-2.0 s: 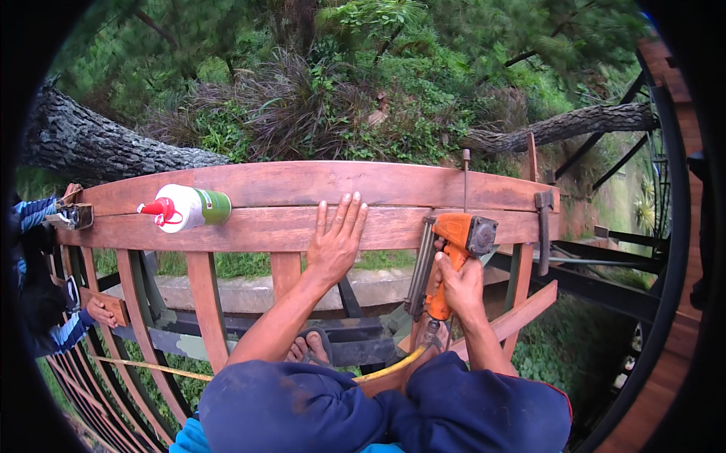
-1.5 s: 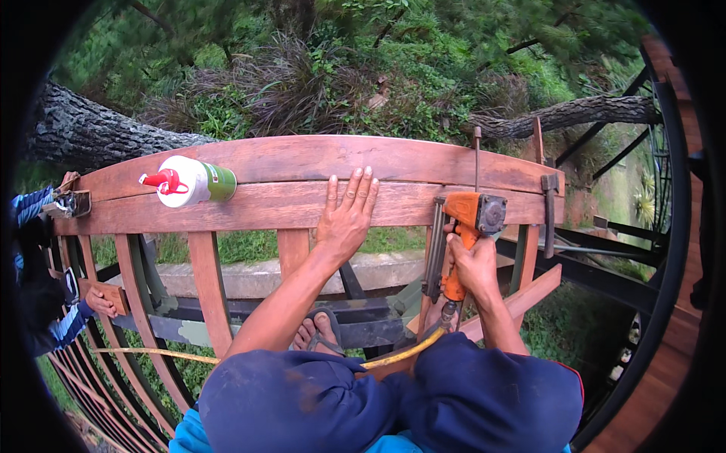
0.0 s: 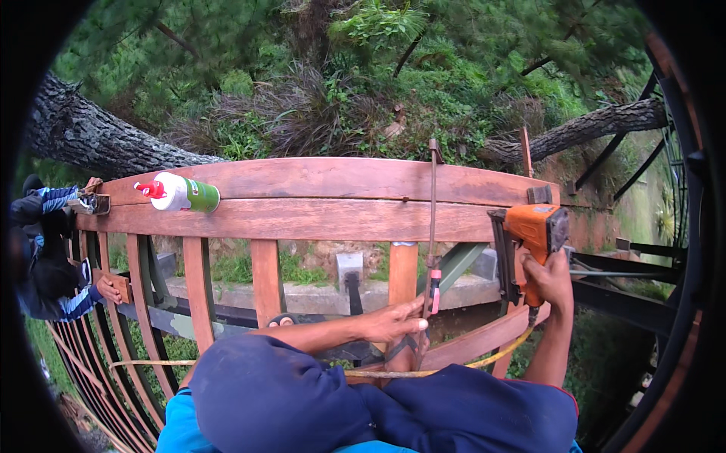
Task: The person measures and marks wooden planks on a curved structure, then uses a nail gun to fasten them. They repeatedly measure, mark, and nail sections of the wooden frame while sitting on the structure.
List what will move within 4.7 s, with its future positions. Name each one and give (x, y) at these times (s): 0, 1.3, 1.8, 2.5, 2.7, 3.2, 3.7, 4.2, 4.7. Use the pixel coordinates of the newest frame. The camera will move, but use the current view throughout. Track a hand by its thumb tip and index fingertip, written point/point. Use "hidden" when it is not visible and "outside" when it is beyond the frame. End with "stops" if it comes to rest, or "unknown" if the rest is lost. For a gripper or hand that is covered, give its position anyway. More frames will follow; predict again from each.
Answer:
orange pneumatic nail gun: (530, 240) (444, 242) (446, 243) (447, 222) (444, 222) (443, 211) (369, 152) (340, 178) (343, 181)
yellow air hose: (420, 374) (420, 374) (420, 374) (420, 374) (420, 374) (371, 348) (305, 307) (322, 295) (301, 332)
dark-handled hatchet: (540, 224) (540, 224) (540, 224) (540, 224) (540, 224) (540, 224) (540, 224) (540, 224) (538, 203)
metal bar clamp with pink handle: (432, 243) (476, 208) stops
left hand: (422, 327)/(424, 297) (314, 315)/(308, 294) (310, 308)/(311, 295) (311, 308)/(311, 291) (311, 312)/(310, 291) (307, 303)/(308, 287) (288, 290)/(311, 274) (319, 312)/(323, 297) (291, 289)/(280, 280)
right hand: (524, 260)/(528, 257) (451, 266)/(457, 257) (452, 263)/(454, 255) (451, 242)/(454, 236) (443, 238)/(447, 233) (437, 232)/(443, 223) (349, 144)/(351, 145) (341, 188)/(349, 187) (525, 214)/(539, 206)

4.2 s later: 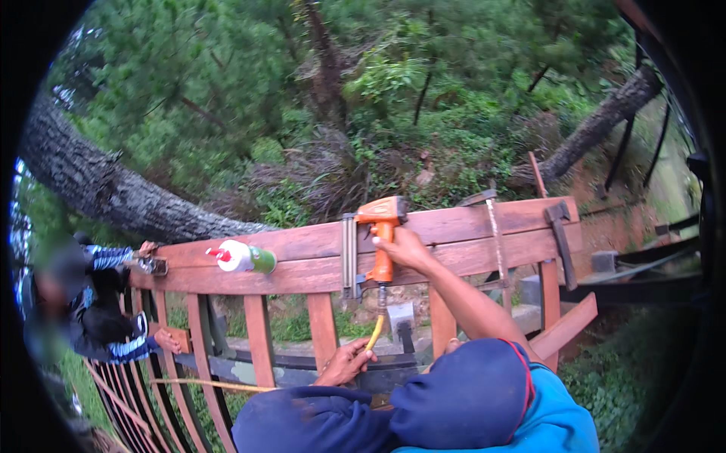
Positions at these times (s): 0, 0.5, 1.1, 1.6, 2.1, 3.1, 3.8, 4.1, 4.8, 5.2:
yellow air hose: (373, 337) (302, 387) stops
dark-handled hatchet: (561, 238) (559, 219) (581, 220) (424, 303) (301, 335) (250, 310) (258, 305) (253, 305) (246, 308) hidden
white and green glue bottle with red cap: (244, 257) (244, 257) (203, 262) (188, 260) (154, 345) stops
left hand: (371, 352)/(374, 339) (345, 333)/(334, 327) (219, 257)/(197, 256) (204, 270)/(192, 281) (270, 285)/(258, 268) (261, 323)/(260, 315) (269, 304)/(266, 301) (264, 306)/(263, 300) (256, 308)/(255, 301) (259, 303)/(256, 296)
right hand: (379, 243)/(387, 241) (549, 233)/(562, 222) (579, 221)/(579, 229) (432, 327)/(422, 300) (304, 350)/(305, 338) (267, 276)/(261, 239) (264, 282)/(259, 241) stops

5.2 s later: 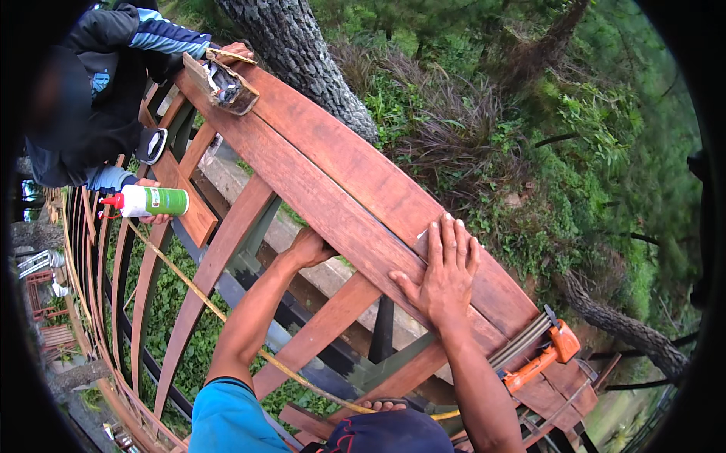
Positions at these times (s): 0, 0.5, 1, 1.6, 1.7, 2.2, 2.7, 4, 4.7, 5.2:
dark-handled hatchet: hidden hidden hidden (285, 271) (301, 228) (317, 189) (331, 264) stops
metal bar clamp with pink handle: (559, 410) (559, 410) (559, 410) (559, 410) (559, 410) (559, 410) (559, 410) (541, 408) (546, 406) (548, 403)
left hand: (341, 244)/(341, 231) (337, 230)/(330, 210) (338, 242)/(334, 230) (272, 310)/(255, 300) (288, 272)/(269, 261) (305, 238)/(287, 206) (468, 407)/(491, 395) (538, 406)/(540, 390) (553, 401)/(543, 394) (554, 399)/(543, 395)
right hand: (396, 273)/(440, 222) (397, 271)/(438, 224) (398, 271)/(438, 223) (389, 270)/(413, 222) (388, 273)/(412, 225) (571, 449)/(596, 424) outside/(511, 452) (500, 409)/(489, 401) (499, 413)/(493, 403) (500, 417)/(497, 409)

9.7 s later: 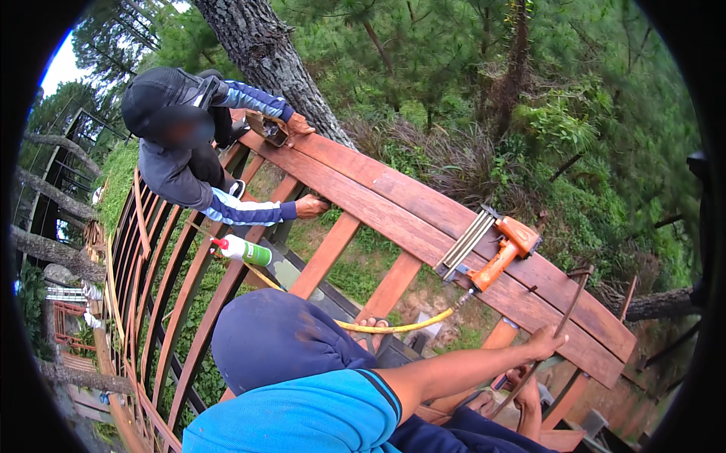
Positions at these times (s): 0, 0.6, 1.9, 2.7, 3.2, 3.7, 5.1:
left hand: (567, 336)/(555, 341) (567, 338)/(555, 343) (566, 339)/(553, 343) (566, 338)/(553, 344) (553, 317)/(536, 314) (393, 196)/(369, 183) (410, 207)/(388, 194)

